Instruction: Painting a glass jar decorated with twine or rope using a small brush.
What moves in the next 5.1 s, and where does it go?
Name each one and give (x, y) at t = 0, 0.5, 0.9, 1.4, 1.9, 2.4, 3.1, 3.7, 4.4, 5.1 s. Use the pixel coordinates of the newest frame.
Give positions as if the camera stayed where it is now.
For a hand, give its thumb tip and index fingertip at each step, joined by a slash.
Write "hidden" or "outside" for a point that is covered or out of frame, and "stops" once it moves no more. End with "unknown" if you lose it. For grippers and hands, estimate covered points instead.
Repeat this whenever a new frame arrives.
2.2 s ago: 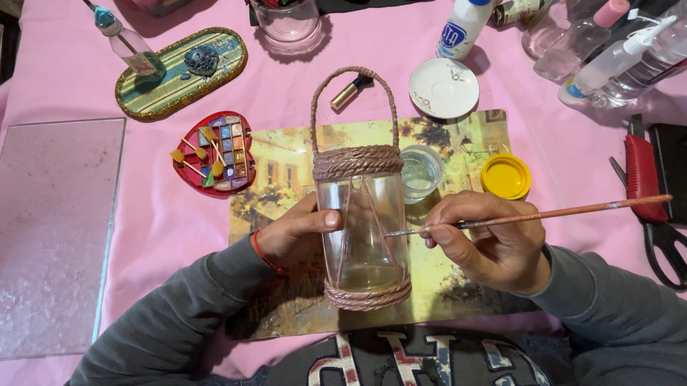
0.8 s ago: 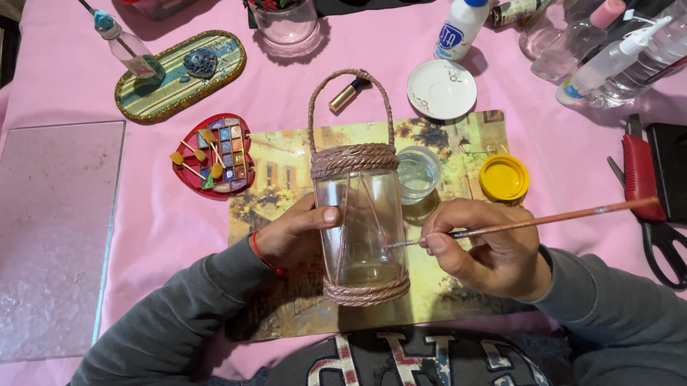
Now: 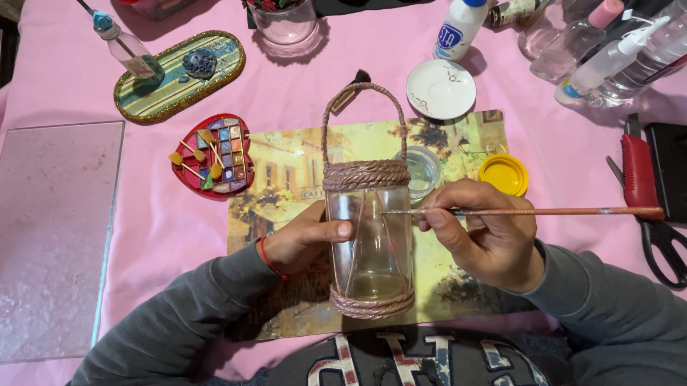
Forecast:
glass jar with rope trim and handle: (369, 237) (367, 234) (360, 222) (351, 208) (349, 207) (340, 201) (347, 207) (347, 212) (347, 215) (343, 219)
thin paintbrush with reddish handle: (522, 212) (524, 214) (521, 220) (515, 218) (525, 223) (527, 213) (522, 209) (520, 206) (512, 209) (508, 136)
left hand: (352, 226)/(370, 212) (354, 230)/(376, 218) (337, 211)/(357, 197) (323, 201)/(363, 195) (312, 197)/(351, 193) (288, 195)/(360, 190) (294, 198)/(363, 195) (295, 203)/(364, 195) (296, 210)/(373, 200) (295, 213)/(368, 205)
right hand: (434, 211)/(440, 209) (434, 213)/(439, 212) (433, 227)/(438, 229) (429, 241)/(437, 247) (432, 239)/(437, 243) (445, 232)/(447, 234) (433, 232)/(436, 237) (434, 229)/(434, 235) (431, 235)/(435, 240) (470, 143)/(472, 138)

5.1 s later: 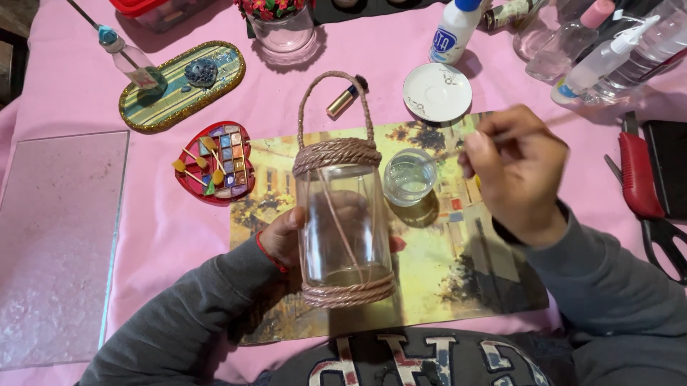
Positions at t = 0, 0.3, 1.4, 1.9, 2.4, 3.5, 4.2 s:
thin paintbrush with reddish handle: (502, 137) (449, 133) (465, 125) (469, 129) (465, 170) (512, 165) (504, 211)
left hand: (295, 216)/(367, 207) (280, 222)/(371, 202) (284, 226)/(360, 193) (289, 225)/(357, 195) (291, 226)/(358, 193) (292, 227)/(359, 196) (278, 233)/(365, 202)
right hand: (466, 145)/(468, 140) (422, 154)/(428, 148) (452, 127)/(452, 144) (465, 131)/(458, 133) (438, 173)/(436, 166) (458, 195)/(454, 185) (435, 228)/(428, 226)

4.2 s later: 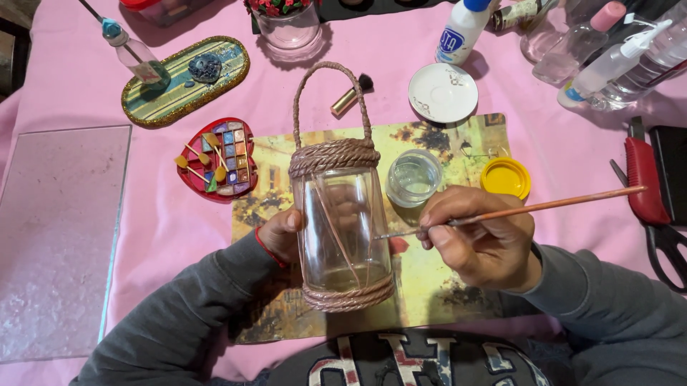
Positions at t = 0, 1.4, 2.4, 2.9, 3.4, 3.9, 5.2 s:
thin paintbrush with reddish handle: (511, 212) (518, 207) (518, 188) (520, 186) (519, 189) (513, 221) (505, 159)
left hand: (281, 231)/(368, 201) (289, 235)/(379, 206) (289, 235)/(378, 210) (292, 235)/(377, 206) (287, 234)/(376, 208) (292, 230)/(375, 203) (307, 230)/(357, 182)
right hand: (439, 229)/(433, 226) (439, 217)/(431, 214) (438, 186)/(433, 182) (435, 188)/(433, 183) (435, 194)/(431, 189) (439, 237)/(432, 236) (473, 145)/(460, 137)

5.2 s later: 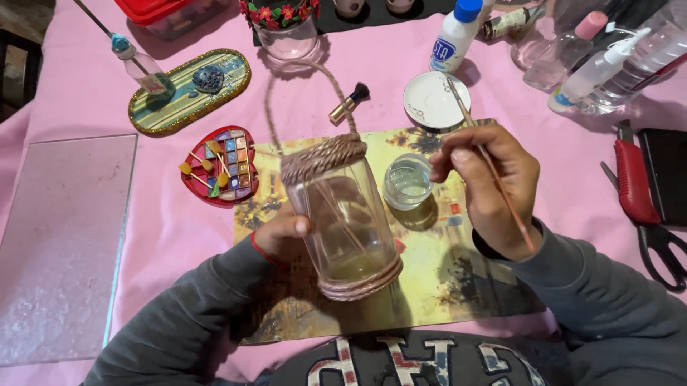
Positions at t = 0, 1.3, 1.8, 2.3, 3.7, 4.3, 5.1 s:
glass jar with rope trim and handle: (341, 217) (307, 172) (310, 169) (317, 162) (345, 216) (340, 205) (337, 203)
thin paintbrush with reddish handle: (489, 164) (490, 164) (489, 165) (510, 161) (476, 127) (484, 113) (477, 110)
left hand: (301, 232)/(351, 186) (312, 232)/(263, 148) (303, 210)/(301, 126) (304, 194)/(318, 120) (318, 188)/(329, 195) (305, 172)/(321, 183) (299, 170)/(321, 180)
right hand: (459, 150)/(447, 143) (464, 168)/(453, 157) (463, 166)/(449, 160) (486, 163)/(471, 153) (443, 136)/(438, 141) (453, 124)/(444, 135) (461, 104)/(457, 122)

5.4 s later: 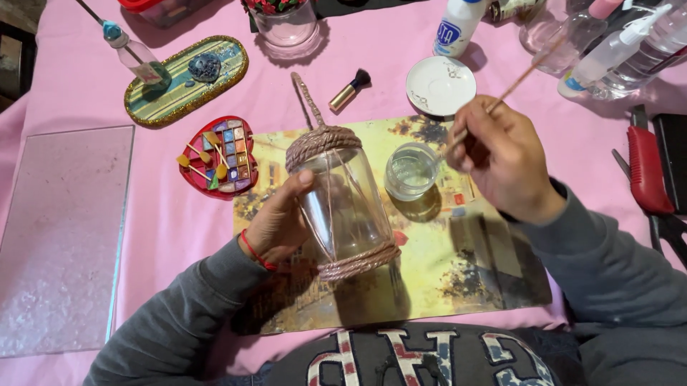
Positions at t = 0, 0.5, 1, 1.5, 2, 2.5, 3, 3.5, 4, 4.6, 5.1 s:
glass jar with rope trim and handle: (341, 202) (342, 211) (343, 216) (343, 216) (346, 220) (349, 223) (351, 225) (353, 230) (356, 233) stops
thin paintbrush with reddish handle: (501, 99) (519, 207) (516, 206) (504, 205) (501, 206) (504, 204) (495, 200) (492, 190) (489, 190) (488, 189) (484, 199)
left hand: (303, 173)/(334, 179) (306, 187)/(350, 185) (309, 187)/(350, 188) (308, 187)/(348, 189) (312, 193)/(354, 196) (317, 196)/(354, 200) (328, 197)/(374, 201) (332, 201)/(376, 207) (337, 203)/(381, 204) (341, 202)/(382, 205) (343, 206)/(386, 206)
right hand: (474, 102)/(460, 126) (445, 240)/(437, 234) (443, 225)/(431, 232) (433, 227)/(427, 237) (434, 231)/(427, 228) (433, 220)/(430, 213) (428, 204)/(417, 209) (428, 196)/(416, 202) (422, 188)/(412, 190) (420, 188)/(409, 192) (416, 188)/(406, 190)

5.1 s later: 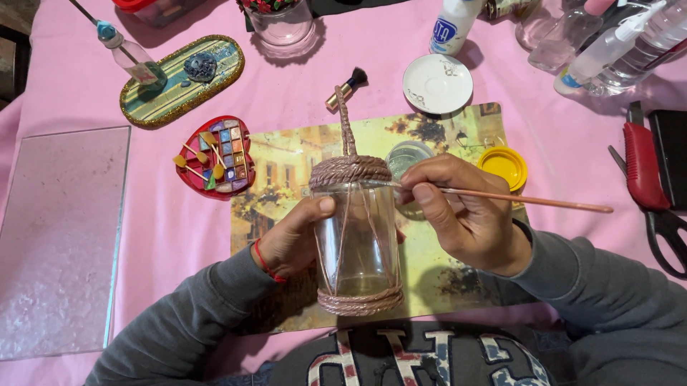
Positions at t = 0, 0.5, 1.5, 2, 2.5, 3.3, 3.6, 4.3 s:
glass jar with rope trim and handle: (355, 234) (354, 232) (350, 223) (343, 215) (334, 207) (337, 210) (336, 213) (331, 214)
thin paintbrush with reddish handle: (488, 195) (490, 200) (499, 209) (497, 207) (518, 193) (491, 223) (529, 201) (493, 111)
left hand: (342, 204)/(386, 202) (341, 201)/(384, 202) (332, 195)/(375, 196) (317, 186)/(361, 180) (293, 181)/(350, 165) (295, 185)/(341, 172) (294, 184)/(355, 171) (286, 190)/(357, 168)
right hand: (418, 184)/(408, 186) (418, 194)/(408, 195) (422, 212)/(410, 223) (421, 229)/(420, 249) (449, 199)/(445, 181) (429, 237)/(415, 232) (459, 215)/(446, 221) (445, 131)/(440, 134)

